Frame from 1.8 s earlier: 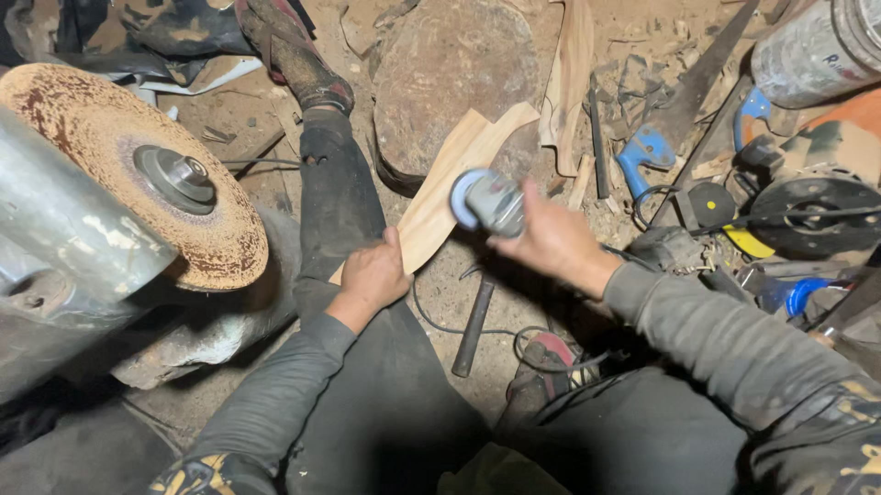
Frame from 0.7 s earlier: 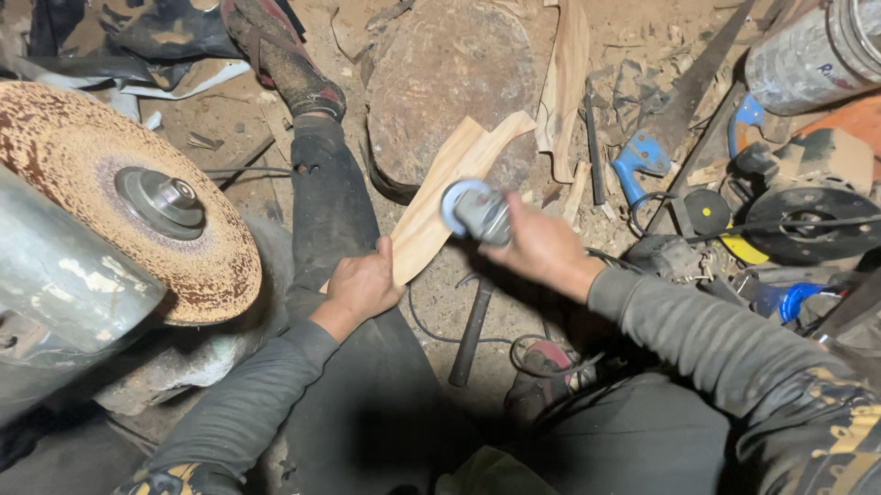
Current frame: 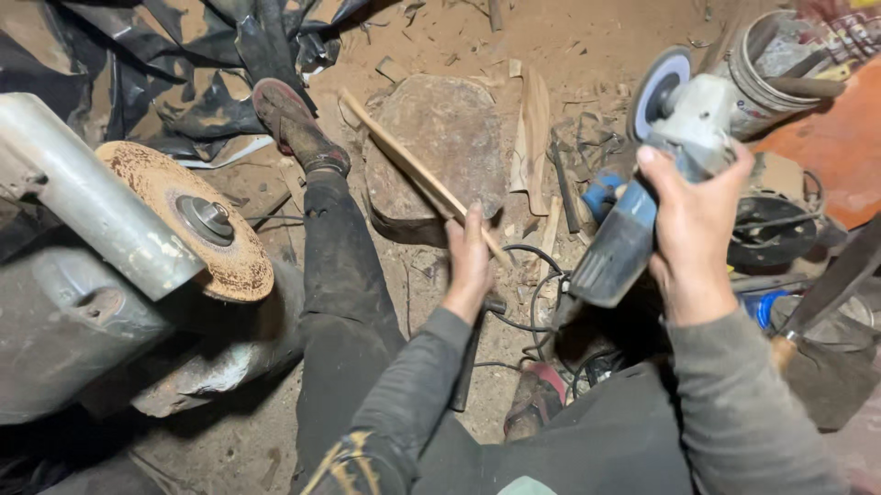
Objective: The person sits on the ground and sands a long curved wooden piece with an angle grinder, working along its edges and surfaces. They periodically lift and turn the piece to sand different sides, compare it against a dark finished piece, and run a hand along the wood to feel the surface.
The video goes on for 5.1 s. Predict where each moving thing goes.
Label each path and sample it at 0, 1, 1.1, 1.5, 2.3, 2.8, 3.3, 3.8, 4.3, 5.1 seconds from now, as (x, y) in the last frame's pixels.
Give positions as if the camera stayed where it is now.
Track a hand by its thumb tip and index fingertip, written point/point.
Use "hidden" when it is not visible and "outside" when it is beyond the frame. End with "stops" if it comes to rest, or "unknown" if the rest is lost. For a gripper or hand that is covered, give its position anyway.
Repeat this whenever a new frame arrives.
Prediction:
blue and grey angle grinder: (658, 179) (635, 247) (639, 248) (627, 241) (541, 221) (468, 236) (520, 169) (448, 249) (539, 176) (529, 181)
curved wooden piece with dark backing: (420, 173) (452, 204) (455, 211) (435, 213) (420, 238) (424, 244) (435, 237) stops
left hand: (478, 206)/(477, 213) (373, 188)/(392, 146) (378, 230)/(387, 194) (430, 292)/(431, 304) (404, 323)/(365, 307) (410, 325)/(369, 313) stops
right hand: (644, 165)/(706, 141) (620, 222)/(667, 200) (624, 225)/(669, 205) (612, 216)/(663, 191) (520, 247)/(557, 195) (466, 266)/(480, 213) (499, 185)/(539, 145) (448, 280)/(461, 226) (514, 190)/(556, 157) (513, 201)/(554, 167)

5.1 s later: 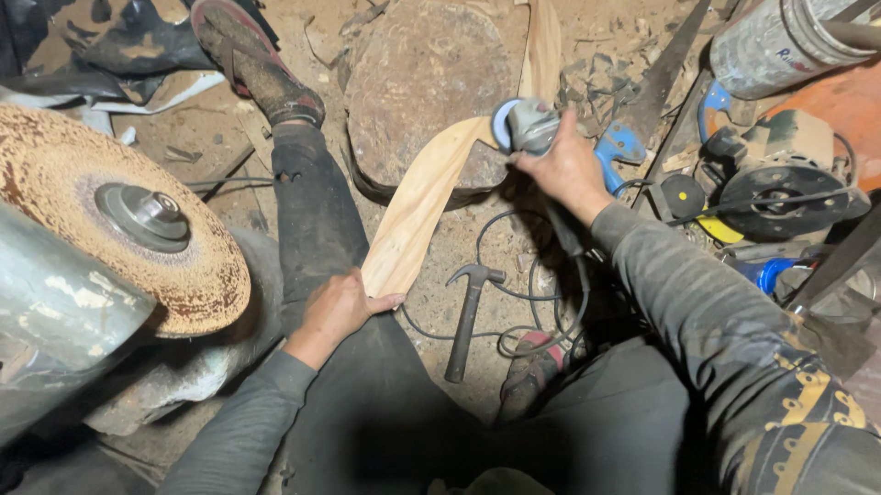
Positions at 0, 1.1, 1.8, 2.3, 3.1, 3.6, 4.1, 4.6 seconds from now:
blue and grey angle grinder: (537, 138) (486, 162) (435, 210) (539, 130) (533, 130) (433, 241) (514, 125) (446, 174)
right hand: (518, 160)/(565, 121) (473, 194)/(506, 137) (441, 239)/(456, 181) (512, 141)/(564, 104) (511, 149)/(559, 106) (444, 272)/(449, 209) (488, 141)/(533, 92) (439, 206)/(465, 142)

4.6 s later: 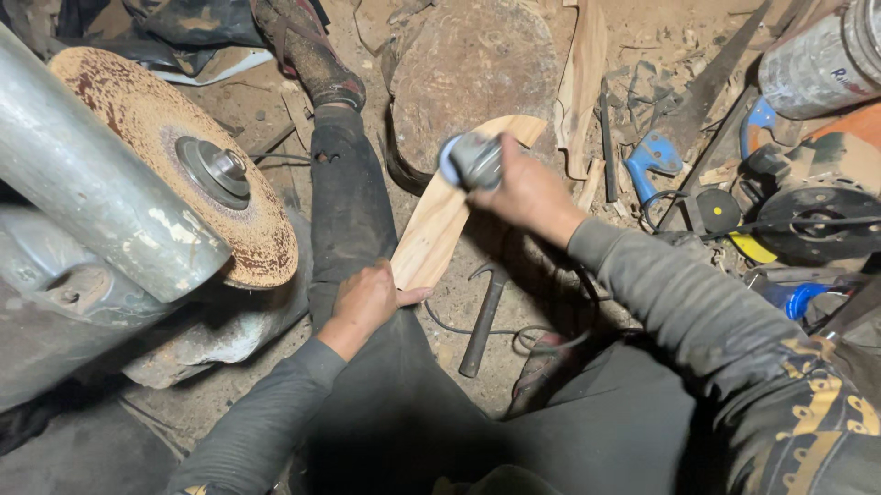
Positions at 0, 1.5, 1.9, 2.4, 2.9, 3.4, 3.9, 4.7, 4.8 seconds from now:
blue and grey angle grinder: (482, 168) (523, 169) (486, 217) (609, 137) (715, 189) (699, 181) (495, 233) (534, 133) (528, 140)
curved wooden piece with dark backing: (442, 206) (444, 199) (441, 199) (440, 166) (504, 131) (481, 164) (479, 214) (485, 221) (481, 223)
left hand: (431, 295)/(384, 281) (428, 294)/(383, 278) (425, 294)/(379, 276) (440, 264)/(430, 269) (539, 185)/(530, 179) (445, 225)/(414, 182) (471, 315)/(432, 287) (473, 316)/(432, 284) (471, 315)/(430, 278)
right hand: (473, 199)/(504, 137) (507, 201)/(544, 141) (484, 249)/(503, 184) (575, 132)/(638, 83) (683, 184)/(776, 142) (660, 171)/(748, 132) (503, 265)/(508, 201) (518, 164)/(558, 112) (515, 172)/(554, 116)

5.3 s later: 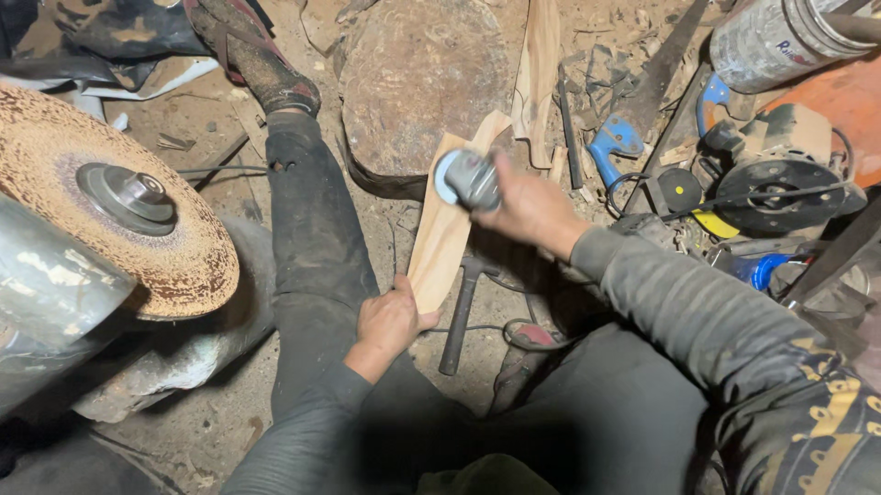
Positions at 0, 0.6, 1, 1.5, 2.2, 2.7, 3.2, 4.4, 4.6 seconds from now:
blue and grey angle grinder: (476, 186) (471, 224) (491, 174) (531, 138) (516, 137) (563, 112) (472, 101) (590, 109) (636, 112)
curved wooden piece with dark backing: (443, 223) (433, 223) (439, 219) (440, 214) (437, 218) (355, 185) (363, 221) (458, 94) (461, 130)
left hand: (438, 313)/(398, 285) (428, 310)/(392, 282) (430, 312)/(392, 285) (429, 311)/(393, 288) (425, 316)/(385, 280) (352, 296)/(389, 289) (343, 314)/(409, 297) (453, 178)/(464, 111) (441, 164)/(426, 89)
right hand: (477, 220)/(494, 153) (478, 256)/(490, 191) (490, 208)/(516, 151) (508, 163)/(553, 113) (506, 168)/(548, 115) (591, 65)/(555, 84) (502, 56)/(450, 92) (558, 117)/(574, 128) (598, 125)/(612, 140)

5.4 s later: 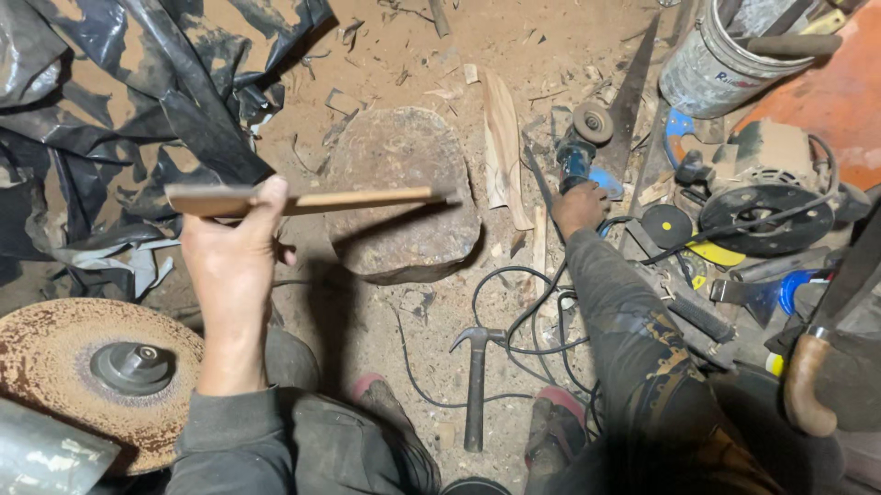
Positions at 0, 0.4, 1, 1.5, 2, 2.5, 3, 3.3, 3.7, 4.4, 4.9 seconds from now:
curved wooden piece with dark backing: (310, 201) (321, 190) (368, 179) (376, 205) (377, 220) (364, 223) (408, 228) (422, 228) (429, 216) (385, 214) (370, 224)
carved pale wooden sheath half: (502, 144) (502, 144) (459, 36) (381, 183) (386, 211) (382, 201) (427, 201) (438, 198) (440, 187) (409, 199) (389, 199)
left hand: (267, 183)/(249, 194) (331, 161)/(301, 144) (257, 129)/(364, 85) (304, 137)/(413, 119) (361, 140)/(405, 135) (355, 163)/(390, 117) (418, 173)/(455, 149) (440, 190)/(462, 178) (464, 209)/(467, 198) (420, 231)/(448, 186) (384, 254)/(430, 155)
right hand: (548, 186)/(603, 173) (503, 186)/(526, 159) (521, 253)/(550, 156) (466, 358)/(466, 288) (462, 369)/(458, 296) (449, 374)/(462, 287) (493, 304)/(475, 284) (502, 296)/(462, 294) (506, 296)/(461, 304) (473, 313)/(485, 298) (419, 390)/(485, 280)

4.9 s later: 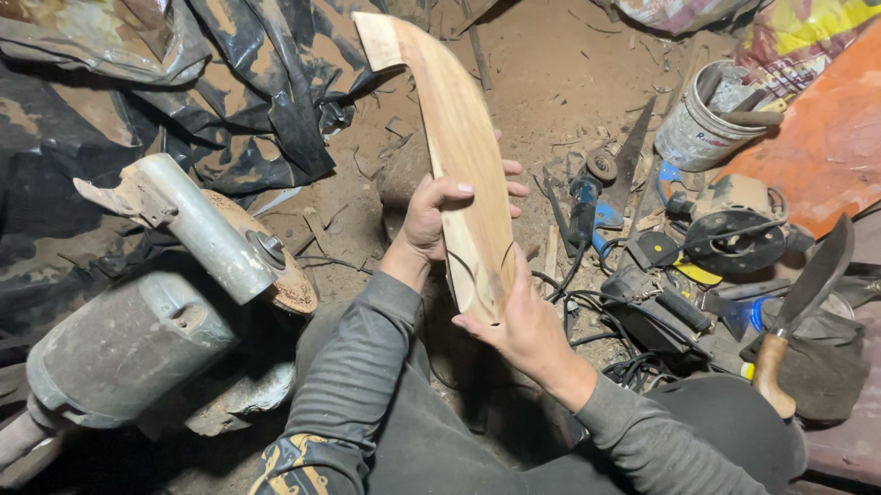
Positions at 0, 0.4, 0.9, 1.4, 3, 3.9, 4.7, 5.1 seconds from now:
blue and grey angle grinder: (585, 199) (585, 199) (585, 199) (585, 199) hidden (657, 118) (632, 223) (606, 230)
curved wooden piece with dark backing: (447, 179) (449, 177) (461, 184) (427, 203) (440, 198) (443, 199) (468, 222) (456, 229)
carved pale wooden sheath half: (463, 165) (441, 169) (438, 176) (457, 156) (537, 214) stops
left hand: (464, 189)/(498, 136) (434, 195)/(482, 133) (424, 196)/(473, 139) (400, 140)/(425, 158) (413, 202)/(420, 202) (357, 216)/(363, 212) (419, 289)/(420, 275) (398, 291)/(390, 277)
right hand: (458, 323)/(520, 242) (467, 334)/(516, 248) (469, 342)/(509, 259) (520, 262)/(508, 256) unknown

